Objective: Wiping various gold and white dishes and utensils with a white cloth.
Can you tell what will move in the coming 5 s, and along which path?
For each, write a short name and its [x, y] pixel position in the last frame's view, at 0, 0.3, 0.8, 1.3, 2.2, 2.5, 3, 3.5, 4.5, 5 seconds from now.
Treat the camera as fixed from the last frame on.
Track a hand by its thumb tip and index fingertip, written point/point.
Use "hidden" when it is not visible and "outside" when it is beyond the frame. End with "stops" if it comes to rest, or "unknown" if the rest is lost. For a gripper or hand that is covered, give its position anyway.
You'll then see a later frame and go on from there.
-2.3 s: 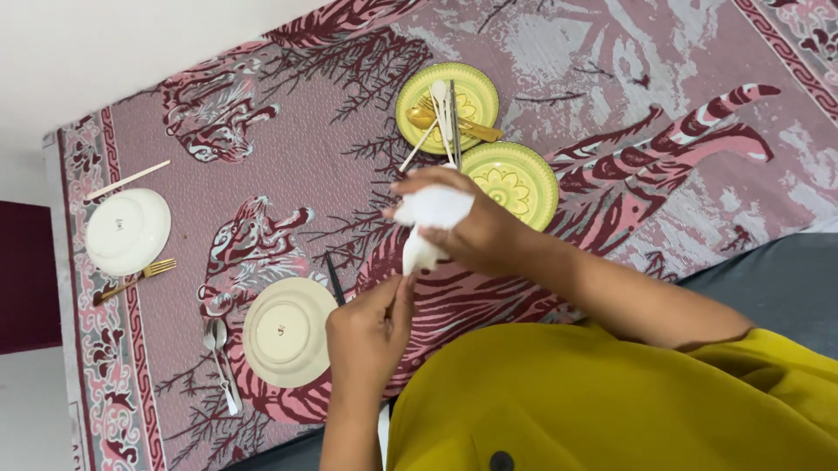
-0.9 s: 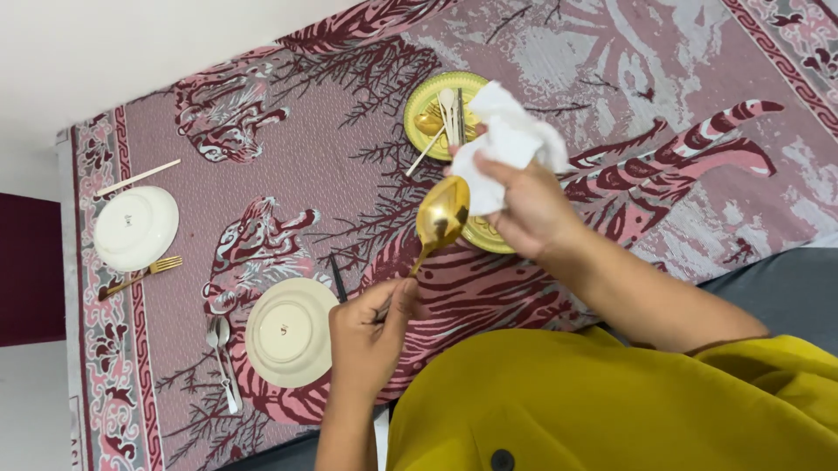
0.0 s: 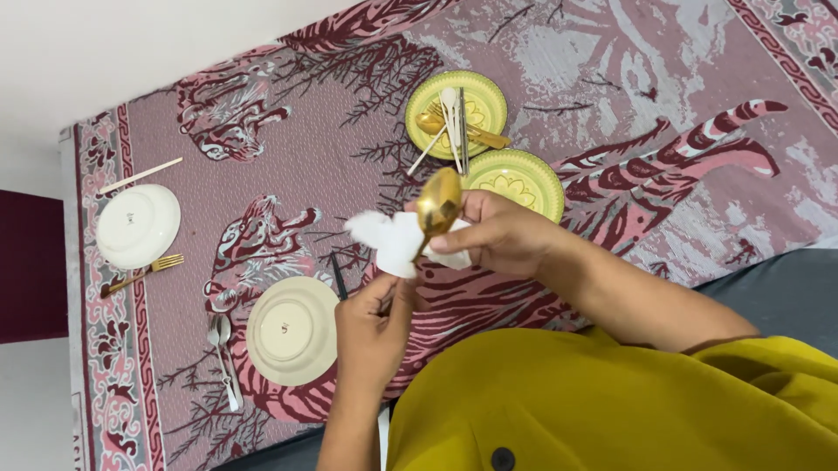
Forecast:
gold spoon: [422, 249] [403, 247] [398, 247] [424, 265] [389, 234] [442, 209] [449, 204] [391, 198] [370, 274] [419, 274]
white wiping cloth: [398, 241] [455, 137] [381, 168] [429, 236] [384, 250] [420, 202] [427, 200] [443, 254] [450, 272] [424, 202]
left hand: [408, 280]/[416, 282] [401, 272]/[410, 276] [396, 272]/[406, 271] [414, 284]/[415, 286] [395, 266]/[416, 283] [438, 289]/[446, 291] [450, 289]/[464, 298] [381, 259]/[392, 242] [351, 253]/[362, 242] [418, 283]/[417, 267]
right hand: [441, 242]/[409, 210] [477, 152]/[473, 127] [416, 231]/[395, 202] [430, 207]/[426, 218] [418, 236]/[390, 231] [446, 179]/[429, 161] [451, 176]/[435, 156] [429, 227]/[409, 224] [433, 269]/[427, 256] [437, 204]/[421, 195]

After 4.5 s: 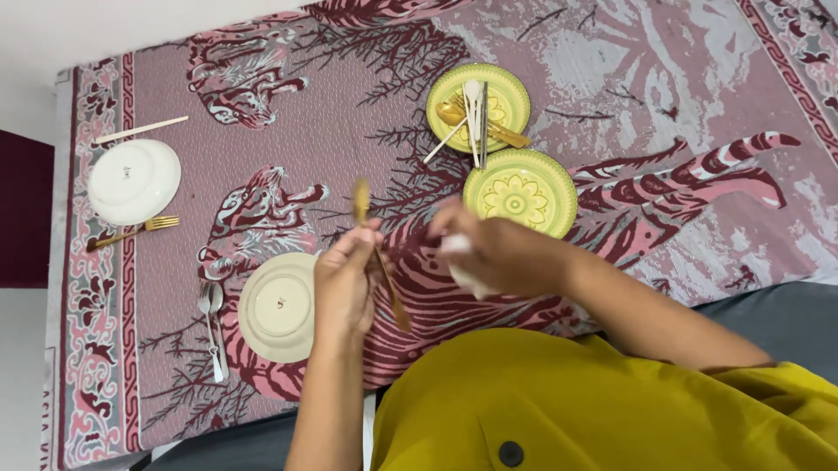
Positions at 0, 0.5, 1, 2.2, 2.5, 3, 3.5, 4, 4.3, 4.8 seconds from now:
gold spoon: [378, 256] [435, 260] [404, 249] [6, 200] [16, 197] [190, 215] stops
white wiping cloth: [462, 262] [443, 188] [445, 246] [385, 267] [382, 271] [167, 203] [282, 172] [555, 144] [545, 151] [455, 181]
yellow-green floral plate with white underside: [519, 199] [519, 199] [519, 199] [519, 199] [519, 199] [519, 199] [519, 199] [514, 181] [519, 194] [490, 220]
left hand: [361, 233]/[372, 224] [431, 269]/[432, 253] [396, 267]/[401, 257] [90, 269]/[99, 268] [101, 266]/[113, 260] [148, 237]/[101, 206] [284, 202]/[262, 163] [481, 206]/[474, 206] [485, 217]/[487, 212] [451, 265]/[440, 224]
right hand: [447, 257]/[440, 243] [457, 191]/[440, 180] [425, 245]/[433, 234] [370, 272]/[374, 269] [367, 274]/[372, 274] [216, 210]/[144, 186] [310, 173]/[272, 140] [562, 143]/[556, 130] [554, 150]/[549, 136] [464, 187]/[456, 169]

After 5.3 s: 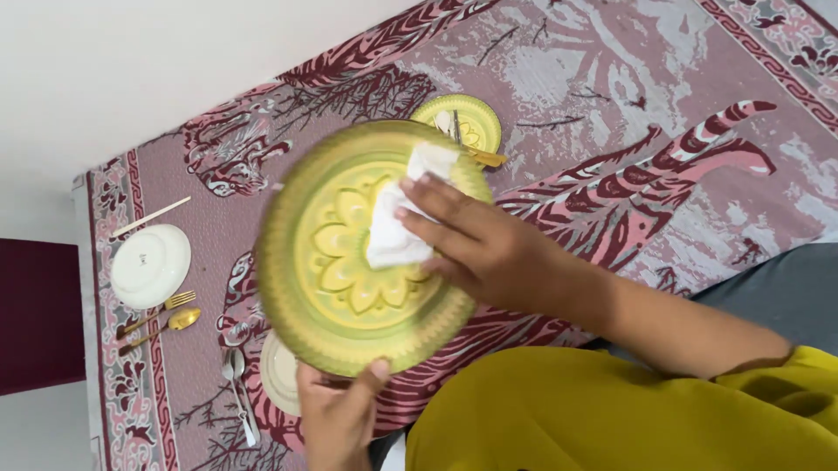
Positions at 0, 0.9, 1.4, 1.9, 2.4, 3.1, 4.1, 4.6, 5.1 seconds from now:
white wiping cloth: [403, 212] [388, 300] [432, 190] [436, 300] [394, 253] [386, 289] [410, 298] [387, 321] [412, 284]
yellow-green floral plate with white underside: [373, 249] [446, 257] [425, 263] [377, 243] [459, 259] [447, 268] [374, 266] [419, 269] [437, 269]
left hand: [381, 364]/[352, 318] [407, 351]/[385, 297] [403, 344]/[374, 286] [375, 324]/[330, 267] [429, 335]/[402, 271] [407, 349]/[386, 292] [368, 362]/[336, 319] [396, 378]/[368, 321] [408, 379]/[382, 322]
right hand: [425, 270]/[400, 213] [414, 350]/[370, 308] [446, 232]/[418, 183] [447, 313]/[427, 304] [416, 298]/[392, 252] [410, 340]/[375, 292] [428, 315]/[399, 301] [426, 342]/[374, 325] [425, 296]/[399, 269]

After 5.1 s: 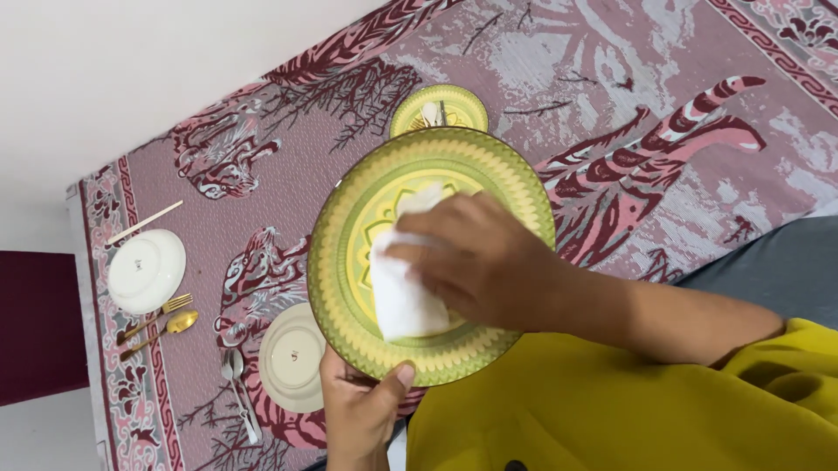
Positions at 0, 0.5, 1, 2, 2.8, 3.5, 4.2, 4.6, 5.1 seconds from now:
white wiping cloth: [409, 272] [439, 274] [439, 274] [439, 274] [418, 188] [401, 212] [393, 278] [403, 248] [428, 194]
yellow-green floral plate with white underside: [431, 255] [419, 244] [421, 233] [463, 245] [430, 252] [476, 280] [444, 262] [429, 220] [406, 213]
left hand: [407, 367]/[380, 312] [376, 350]/[367, 290] [378, 340]/[368, 287] [408, 332]/[408, 285] [412, 327]/[387, 280] [440, 347]/[416, 282] [402, 326]/[388, 281] [357, 238]/[379, 240] [285, 264]/[342, 208]
right hand: [419, 282]/[391, 255] [548, 185]/[538, 168] [608, 111]/[595, 96] [641, 145]/[622, 131] [431, 238]/[414, 199] [422, 236]/[396, 215] [433, 285]/[380, 267] [447, 274]/[418, 258] [468, 162]/[439, 146]

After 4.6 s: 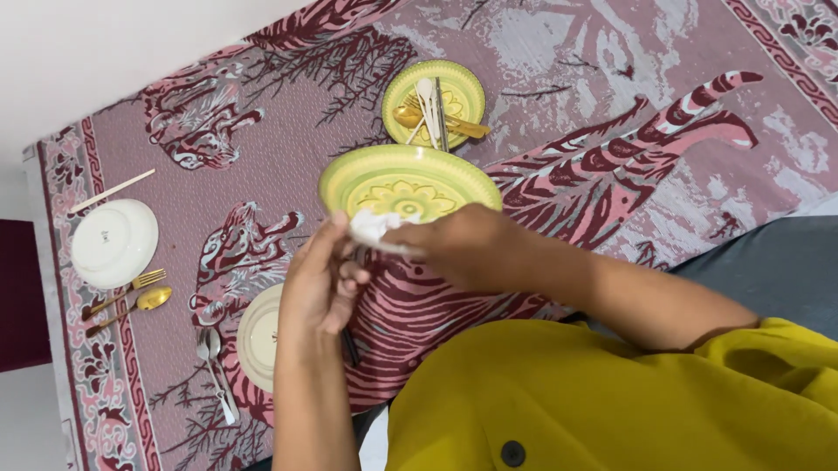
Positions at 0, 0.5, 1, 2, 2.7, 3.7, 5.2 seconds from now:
white wiping cloth: [382, 232] [409, 175] [442, 105] [358, 148] [387, 238] [368, 208] [341, 276]
yellow-green floral plate with white underside: [410, 203] [386, 194] [354, 216] [378, 251] [308, 244] [294, 246] [306, 245]
left hand: [334, 219]/[357, 222] [255, 245]/[318, 187] [256, 255]/[292, 203] [318, 276]/[376, 302] [215, 295]/[243, 239] [187, 310]/[228, 244] [197, 302]/[238, 240]
right hand: [427, 259]/[398, 243] [452, 142]/[423, 125] [465, 125]/[455, 94] [382, 156]/[357, 138] [405, 299]/[376, 269] [405, 297]/[362, 226] [378, 387]/[323, 315]

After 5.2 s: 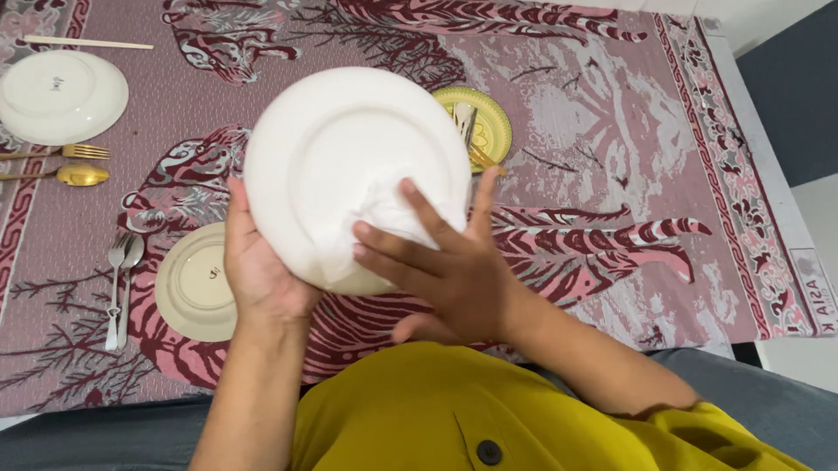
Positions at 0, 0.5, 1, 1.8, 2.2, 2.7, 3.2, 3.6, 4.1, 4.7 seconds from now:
white wiping cloth: [386, 222] [401, 211] [426, 203] [388, 210] [382, 238] [399, 257] [391, 189] [402, 205] [385, 204] [443, 175]
yellow-green floral plate with white underside: [357, 181] [348, 181] [345, 187] [367, 197] [369, 202] [391, 202] [435, 222] [431, 211] [435, 207] [403, 229]
left hand: [225, 181]/[292, 143] [217, 191]/[279, 150] [219, 195]/[280, 155] [253, 199]/[307, 166] [261, 201]/[316, 170] [289, 193]/[353, 184] [339, 215]/[397, 216] [375, 255]/[344, 218] [373, 253]/[385, 234] [308, 210]/[364, 186]
right hand: [390, 338]/[358, 250] [403, 319]/[368, 242] [424, 280]/[399, 234] [388, 304]/[375, 224] [373, 353]/[346, 265] [382, 385]/[337, 296] [385, 267]/[350, 215] [347, 320]/[341, 228] [356, 314]/[336, 236] [472, 150]/[429, 142]

